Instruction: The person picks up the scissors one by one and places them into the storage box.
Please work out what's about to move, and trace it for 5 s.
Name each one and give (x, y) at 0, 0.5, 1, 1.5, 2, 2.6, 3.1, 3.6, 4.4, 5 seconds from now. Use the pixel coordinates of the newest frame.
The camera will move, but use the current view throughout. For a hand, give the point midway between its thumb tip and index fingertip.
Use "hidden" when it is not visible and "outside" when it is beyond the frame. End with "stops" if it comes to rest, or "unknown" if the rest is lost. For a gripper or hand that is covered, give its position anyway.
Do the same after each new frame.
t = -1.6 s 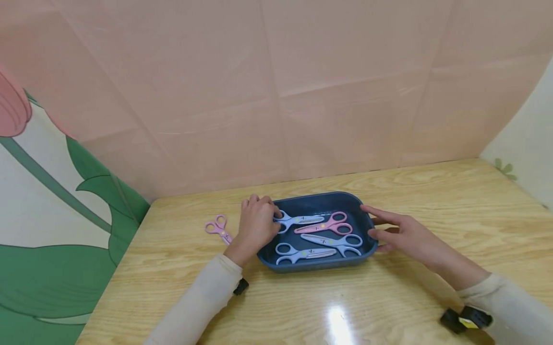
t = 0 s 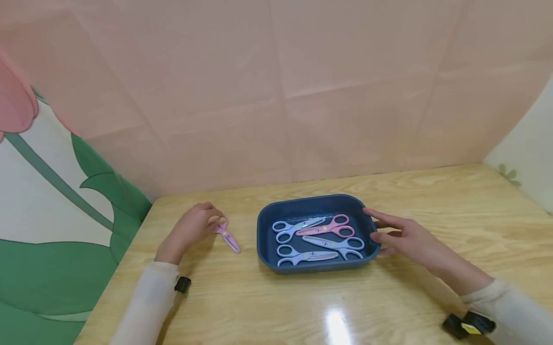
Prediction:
pink scissors: (225, 235) (226, 235) (226, 234) (227, 235) (235, 238) (238, 240) (235, 235) (237, 231) (238, 236) (239, 236)
left hand: (231, 221) (231, 225) (227, 229) (227, 231) (235, 237) (237, 240) (236, 233) (236, 227) (237, 236) (236, 235)

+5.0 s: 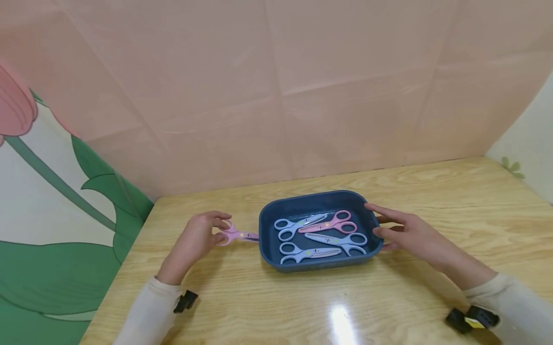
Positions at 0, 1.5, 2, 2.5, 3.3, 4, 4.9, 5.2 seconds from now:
pink scissors: (241, 235) (234, 222) (233, 218) (228, 214) (269, 224) (279, 229) (291, 228) (296, 230)
left hand: (238, 234) (230, 222) (228, 218) (223, 218) (265, 226) (277, 228) (289, 227) (294, 229)

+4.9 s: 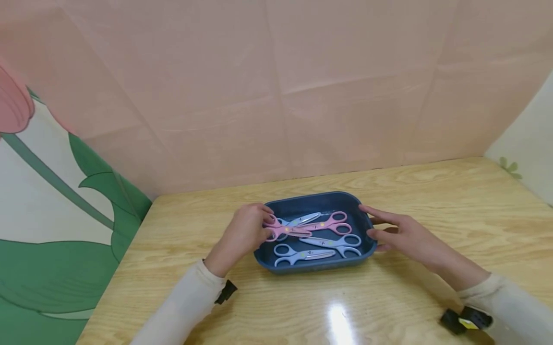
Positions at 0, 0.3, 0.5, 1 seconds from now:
pink scissors: (286, 230) (291, 231) (292, 233) (297, 235)

